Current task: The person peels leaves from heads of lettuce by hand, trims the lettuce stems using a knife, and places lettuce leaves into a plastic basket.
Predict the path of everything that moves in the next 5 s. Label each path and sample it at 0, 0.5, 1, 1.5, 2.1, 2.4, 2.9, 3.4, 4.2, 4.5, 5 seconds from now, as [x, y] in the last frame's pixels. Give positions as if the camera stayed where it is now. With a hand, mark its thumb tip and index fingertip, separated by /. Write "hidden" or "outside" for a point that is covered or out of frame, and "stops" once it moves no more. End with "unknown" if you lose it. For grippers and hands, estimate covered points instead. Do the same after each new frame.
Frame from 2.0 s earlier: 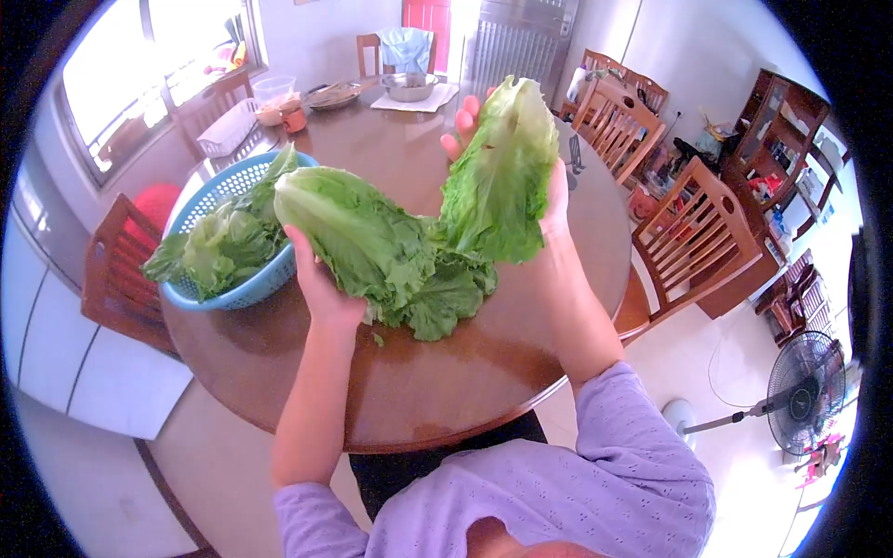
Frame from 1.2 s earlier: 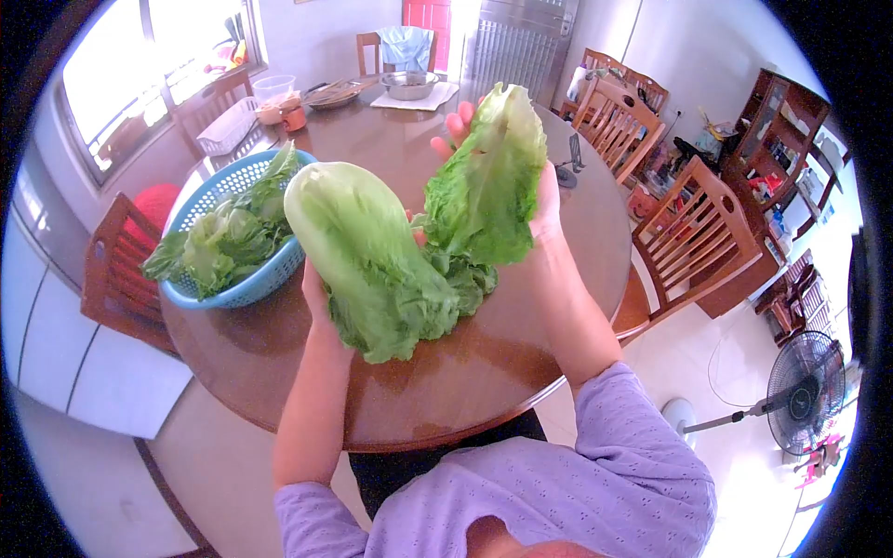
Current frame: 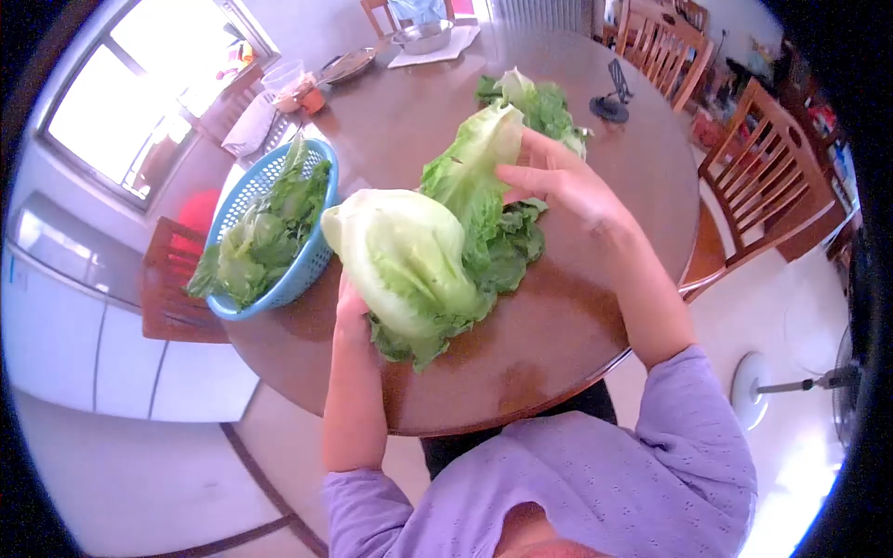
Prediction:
head of lettuce: [405, 272] [372, 282] [377, 281] [390, 279] [340, 289] [340, 293] [330, 295] [371, 252] [356, 228] [433, 192] [427, 183]
lettuce leaf with brown blemish: [472, 179] [454, 196] [457, 197] [467, 200] [427, 214] [413, 228] [404, 226] [468, 154] [239, 249] stops
small pale lettuce scrap: hidden hidden hidden hidden [494, 159] [521, 130] [521, 173] hidden hidden hidden hidden
left hand: [368, 268]/[376, 211] [314, 254]/[344, 218] [322, 259]/[351, 218] [332, 248]/[359, 216] [326, 256]/[336, 224] [316, 264]/[326, 229] [306, 283]/[314, 233] [308, 242]/[357, 202] [294, 230]/[333, 189] [323, 216]/[379, 184] [385, 212]/[375, 190]
right hand: [498, 164]/[480, 142] [505, 191]/[479, 168] [500, 200]/[478, 167] [507, 200]/[486, 157] [519, 158]/[505, 150] [548, 121]/[534, 117] [534, 144]/[524, 115] [532, 129]/[515, 118] [335, 193]/[351, 155] [448, 155]/[422, 163] [446, 217]/[458, 126]

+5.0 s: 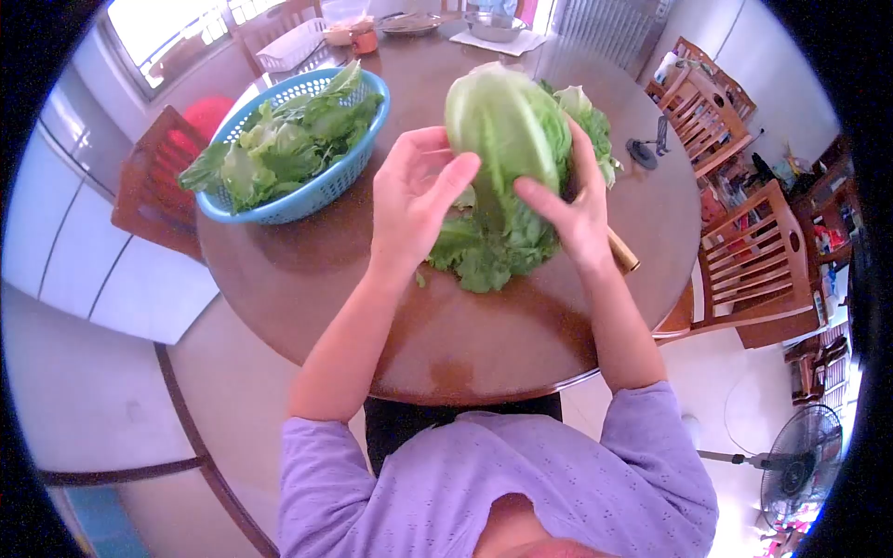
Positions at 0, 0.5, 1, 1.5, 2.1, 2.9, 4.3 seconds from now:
head of lettuce: [508, 146] [530, 142] [572, 131] [573, 136] [569, 156] [401, 317] [411, 324]
broad lettuce leaf: hidden [409, 145] [260, 123] [281, 141] [281, 141] [293, 142] [319, 98]
left hand: [462, 155]/[454, 133] [346, 120]/[357, 110] [219, 102]/[248, 89] [200, 94]/[194, 92] [449, 134]/[442, 104] [273, 131]/[252, 135] [292, 111]/[286, 96]
right hand: [519, 182]/[551, 112] [540, 196]/[609, 116] [578, 167]/[635, 111] [590, 159]/[628, 114] [614, 143]/[569, 122] [423, 348]/[389, 267] [354, 178]/[326, 171]

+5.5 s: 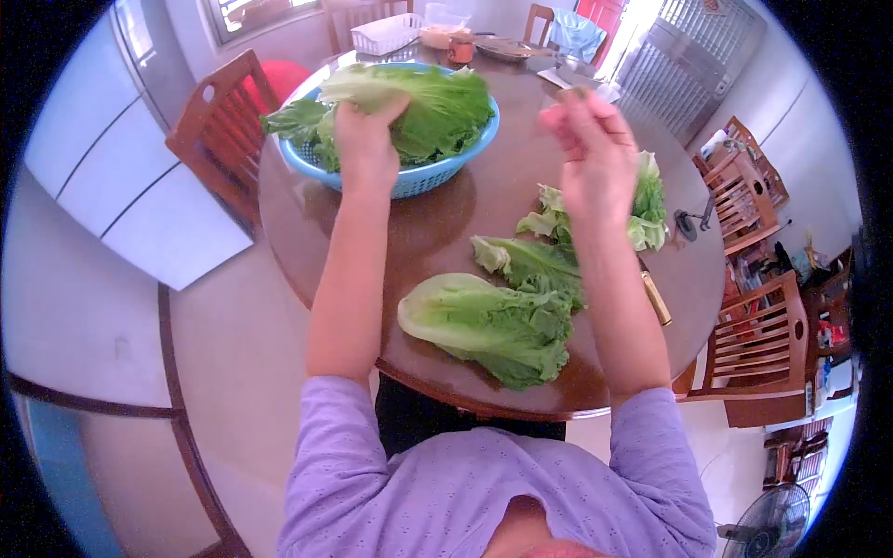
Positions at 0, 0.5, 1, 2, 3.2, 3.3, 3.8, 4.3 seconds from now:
head of lettuce: [488, 326] [488, 326] [488, 326] [626, 171] [580, 197] [580, 197] [579, 207] [577, 245]
broad lettuce leaf: [416, 106] [379, 56] [388, 111] stops
broad lettuce leaf: hidden hidden hidden hidden [652, 214] [661, 224] [666, 248] [656, 248]
left hand: [405, 97]/[381, 82] [367, 65]/[347, 53] [340, 197]/[333, 156] [651, 221]/[603, 94] [589, 185]/[557, 114] [589, 187]/[557, 113] [591, 196]/[568, 129] [624, 241]/[599, 144]
right hand: [569, 106]/[572, 95] [653, 210]/[659, 195] [530, 353]/[534, 249] [695, 189]/[658, 120] [655, 149]/[643, 134] [657, 149]/[643, 135] [661, 168]/[652, 149] [639, 153]/[635, 140]

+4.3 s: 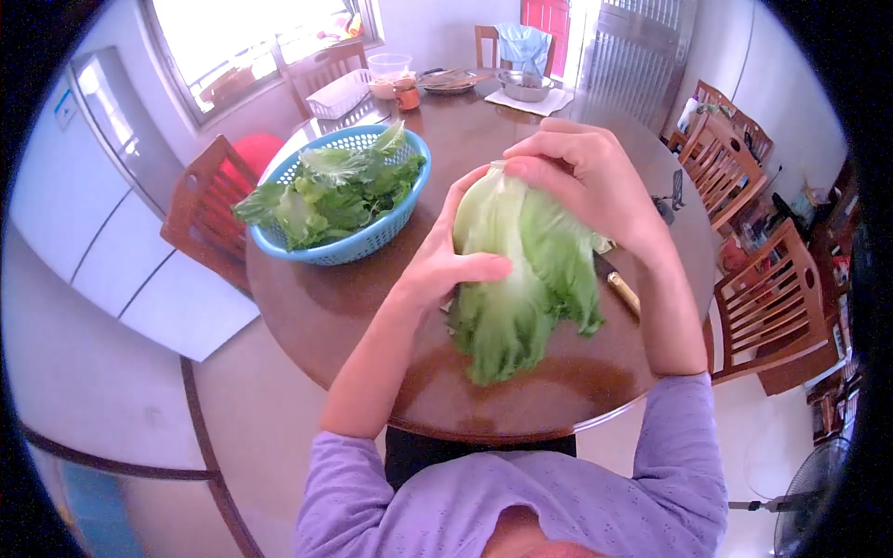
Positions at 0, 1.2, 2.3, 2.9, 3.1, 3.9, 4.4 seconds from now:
head of lettuce: [500, 272] [452, 251] [474, 232] [498, 210] [504, 217] [532, 235] [539, 258]
broad lettuce leaf: [564, 258] [660, 204] [288, 202] stops
ruffled lettuce leaf: hidden hidden hidden hidden hidden [463, 243] [454, 275]
left hand: [511, 264]/[493, 169] [396, 234]/[463, 167] [451, 194]/[431, 166] [423, 177]/[444, 166] [448, 189]/[445, 178] [449, 198]/[450, 195] [445, 206]/[447, 205]
right hand: [519, 168]/[517, 154] [664, 90]/[614, 76] [364, 115]/[371, 90] [492, 236]/[495, 172] [503, 250]/[499, 183] [529, 252]/[516, 201] [541, 273]/[519, 226]

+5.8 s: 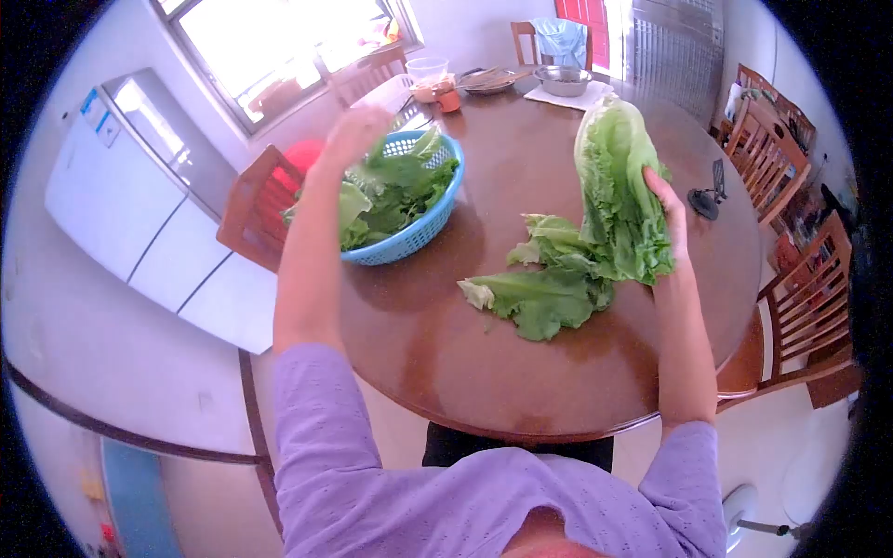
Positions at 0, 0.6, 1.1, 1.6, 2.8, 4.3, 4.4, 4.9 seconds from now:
head of lettuce: [624, 188] [592, 209] [529, 204] [383, 293] [404, 336] [385, 293] [393, 280] [464, 212]
knife with gold handle: hidden hidden [679, 300] [648, 280] [489, 349] [613, 283] [645, 270] [643, 267]
left hand: [385, 126]/[388, 116] [537, 164]/[535, 146] [543, 224]/[510, 152] [401, 318]/[391, 231] [426, 343]/[414, 287] [397, 324]/[401, 236] [410, 316]/[402, 218] [490, 245]/[446, 140]
right hand: [648, 169]/[612, 161] [608, 195]/[585, 174] [549, 276]/[591, 152] [663, 296]/[674, 274] [503, 372]/[508, 358] [627, 309]/[633, 286] [655, 298]/[661, 279] [654, 278]/[662, 250]

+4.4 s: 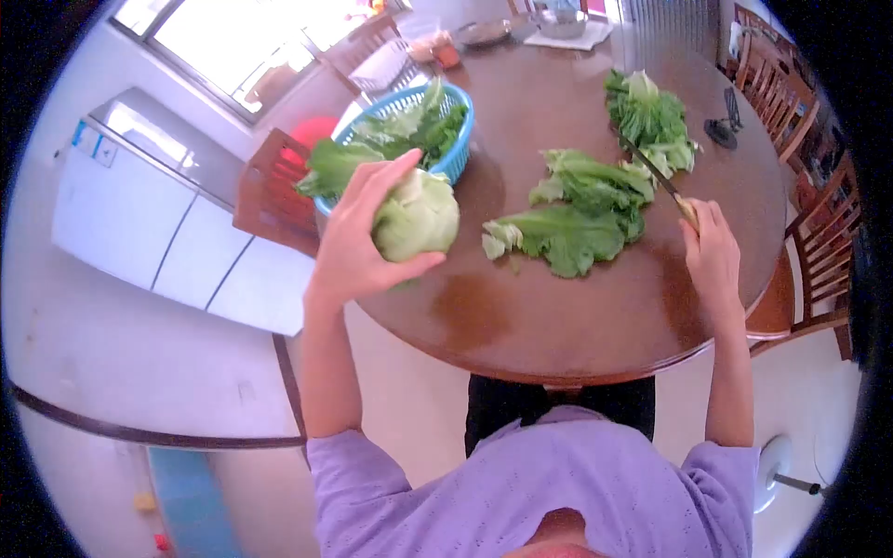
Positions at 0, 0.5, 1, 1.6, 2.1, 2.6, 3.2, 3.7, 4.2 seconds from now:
head of lettuce: [414, 219] [478, 140] [473, 113] [517, 89] [512, 98] [544, 69] [572, 60] [596, 53] [604, 51]
pale-stemmed lettuce leaf: hidden hidden hidden hidden hidden [442, 75] [411, 101] [403, 94] [344, 80]
knife with gold handle: [673, 193] [669, 191] [694, 192] stops
left hand: [437, 256]/[415, 155] [510, 171]/[447, 72] [474, 80]/[437, 71] [458, 60]/[460, 48] [440, 61]/[454, 50] [390, 66]/[399, 42] [352, 98]/[371, 63] [339, 85]/[346, 58] [333, 66]/[330, 56]
right hand: [686, 224]/[689, 204] [682, 205]/[686, 176] [477, 164]/[487, 47] [516, 79]/[515, 34] [518, 64]/[508, 45] [559, 30]/[549, 18] unknown

